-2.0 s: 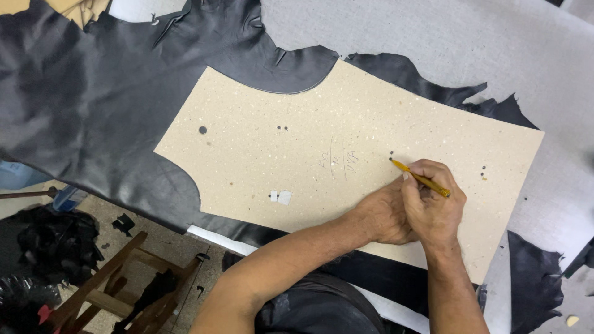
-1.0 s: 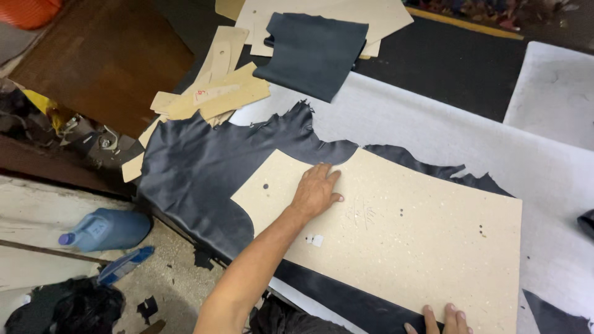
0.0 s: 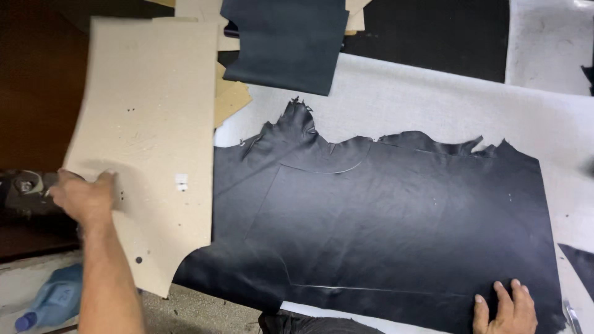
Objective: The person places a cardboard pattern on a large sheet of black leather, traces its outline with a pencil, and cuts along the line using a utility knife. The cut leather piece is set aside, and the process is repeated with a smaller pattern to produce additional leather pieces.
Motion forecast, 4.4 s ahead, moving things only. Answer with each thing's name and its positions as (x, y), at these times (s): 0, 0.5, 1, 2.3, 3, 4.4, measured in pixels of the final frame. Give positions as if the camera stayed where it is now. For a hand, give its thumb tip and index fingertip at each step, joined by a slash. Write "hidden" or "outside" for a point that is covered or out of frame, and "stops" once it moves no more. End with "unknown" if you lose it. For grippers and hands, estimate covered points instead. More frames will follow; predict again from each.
large beige cardboard pattern: (148, 139) (141, 186) stops
gray-green cut leather panel: (286, 45) (280, 76) (306, 120) (293, 181) (283, 180) (278, 194)
left hand: (113, 165)/(78, 165) (303, 80)/(303, 72) (296, 122)/(276, 128) (297, 226)/(280, 191) (288, 231)/(271, 197) (409, 288)/(416, 265)
right hand: (477, 293)/(499, 283) (480, 310)/(501, 302) (484, 308)/(502, 301) (409, 290)/(419, 260) (408, 285)/(415, 257) (448, 246)/(473, 218)

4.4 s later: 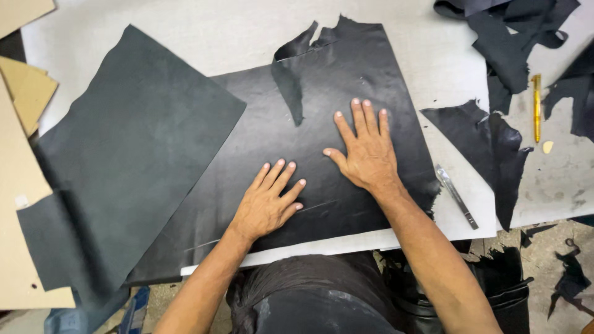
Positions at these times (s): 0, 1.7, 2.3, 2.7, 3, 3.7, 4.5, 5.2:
yellow marking pencil: (536, 109) hidden (349, 186) (346, 186) (344, 188) (362, 179) (331, 162) (329, 164)
left hand: (301, 206)/(302, 182) (254, 223)/(225, 194) (257, 220)/(229, 191) (257, 221)/(230, 192) (257, 221)/(230, 192) (258, 221)/(230, 192) (262, 224)/(237, 194) (261, 224)/(236, 194)

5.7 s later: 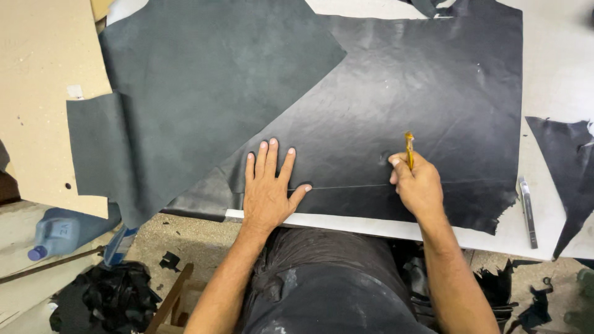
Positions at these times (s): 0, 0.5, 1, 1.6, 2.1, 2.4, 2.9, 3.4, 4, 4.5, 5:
yellow marking pencil: (409, 152) (392, 146) (391, 143) (390, 159) (429, 174) (416, 175) (414, 175) (443, 169) (399, 149) (401, 152) (436, 169)
right hand: (396, 158)/(392, 161) (385, 155)/(386, 158) (386, 154)/(386, 156) (393, 165)/(394, 169) (417, 164)/(408, 162) (394, 166)/(396, 160) (392, 166)/(394, 159) (419, 163)/(414, 161) (387, 158)/(389, 160) (388, 157)/(391, 161) (415, 172)/(410, 172)

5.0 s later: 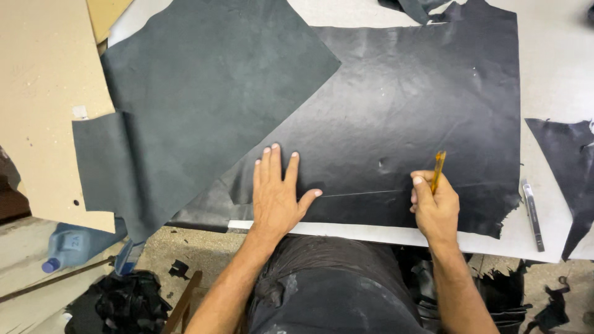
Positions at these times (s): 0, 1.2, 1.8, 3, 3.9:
yellow marking pencil: (437, 173) (392, 157) (397, 153) (448, 189) (449, 199)
left hand: (321, 192)/(296, 154) (361, 178)/(351, 131) (362, 180)/(352, 132) (377, 153)/(359, 121) (391, 212)/(379, 161)
right hand: (416, 176)/(412, 177) (381, 164)/(384, 166) (387, 164)/(387, 167) (427, 188)/(422, 185) (425, 192)/(424, 188)

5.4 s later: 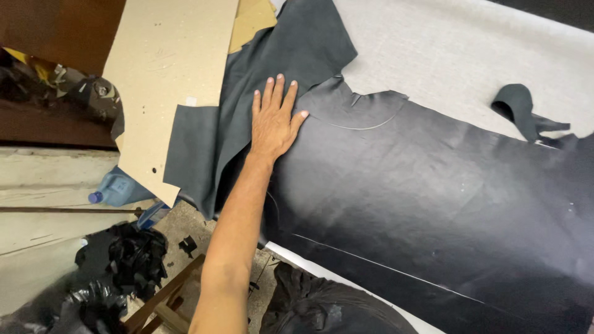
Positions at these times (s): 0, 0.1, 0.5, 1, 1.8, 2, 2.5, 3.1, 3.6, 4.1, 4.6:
gray-green cut leather panel: (265, 93) (259, 94) (254, 92) (243, 89) (235, 97) (238, 92) (243, 91) (324, 178) (356, 179) (474, 217) (431, 194)
large black leather sheet: (408, 199) (408, 199) (408, 199) (408, 199) (408, 199) (408, 199) (379, 193) (266, 116) stops
left hand: (307, 113)/(293, 83) (302, 108)/(291, 81) (288, 99)/(288, 92) (271, 80)/(270, 79) (272, 85)/(271, 82) (273, 87)/(274, 84) (268, 89)/(268, 88) (343, 223)/(348, 187) (338, 222)/(335, 182) (453, 257)/(456, 210) (322, 177)/(305, 142)

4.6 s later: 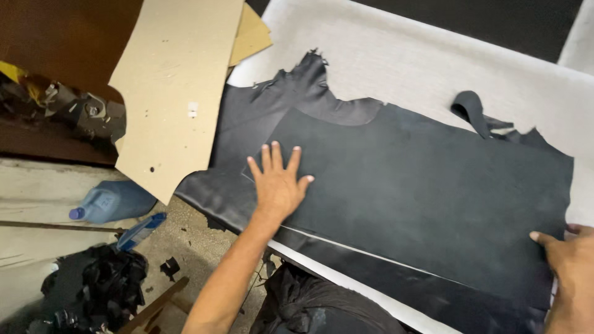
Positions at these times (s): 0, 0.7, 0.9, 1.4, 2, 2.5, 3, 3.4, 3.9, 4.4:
gray-green cut leather panel: (408, 195) (339, 176) (333, 171) (294, 167) outside hidden hidden hidden hidden hidden
curled narrow leather scrap: (481, 118) (481, 118) (481, 118) (481, 118) (481, 118) (459, 255) hidden hidden hidden hidden
metal utility knife: outside outside outside outside outside outside outside outside (516, 233) (504, 234)
triangular black leather scrap: outside outside outside outside outside outside outside outside (565, 262) (437, 209)
left hand: (310, 178)/(294, 147) (276, 180)/(273, 155) (271, 183)/(273, 157) (263, 184)/(271, 168) (270, 186)/(267, 168) (263, 183)/(260, 163) (254, 169)/(240, 148) (295, 240)/(292, 225) (351, 249)/(351, 233) (353, 217)/(344, 203)
right hand: (530, 225)/(576, 226) (352, 174)/(369, 150) (397, 182)/(427, 173) (307, 157)/(327, 152) (502, 7)/(537, 7) (457, 313)/(458, 298) outside (574, 332)/(589, 320) (514, 238)/(517, 225) (482, 234)/(493, 234)

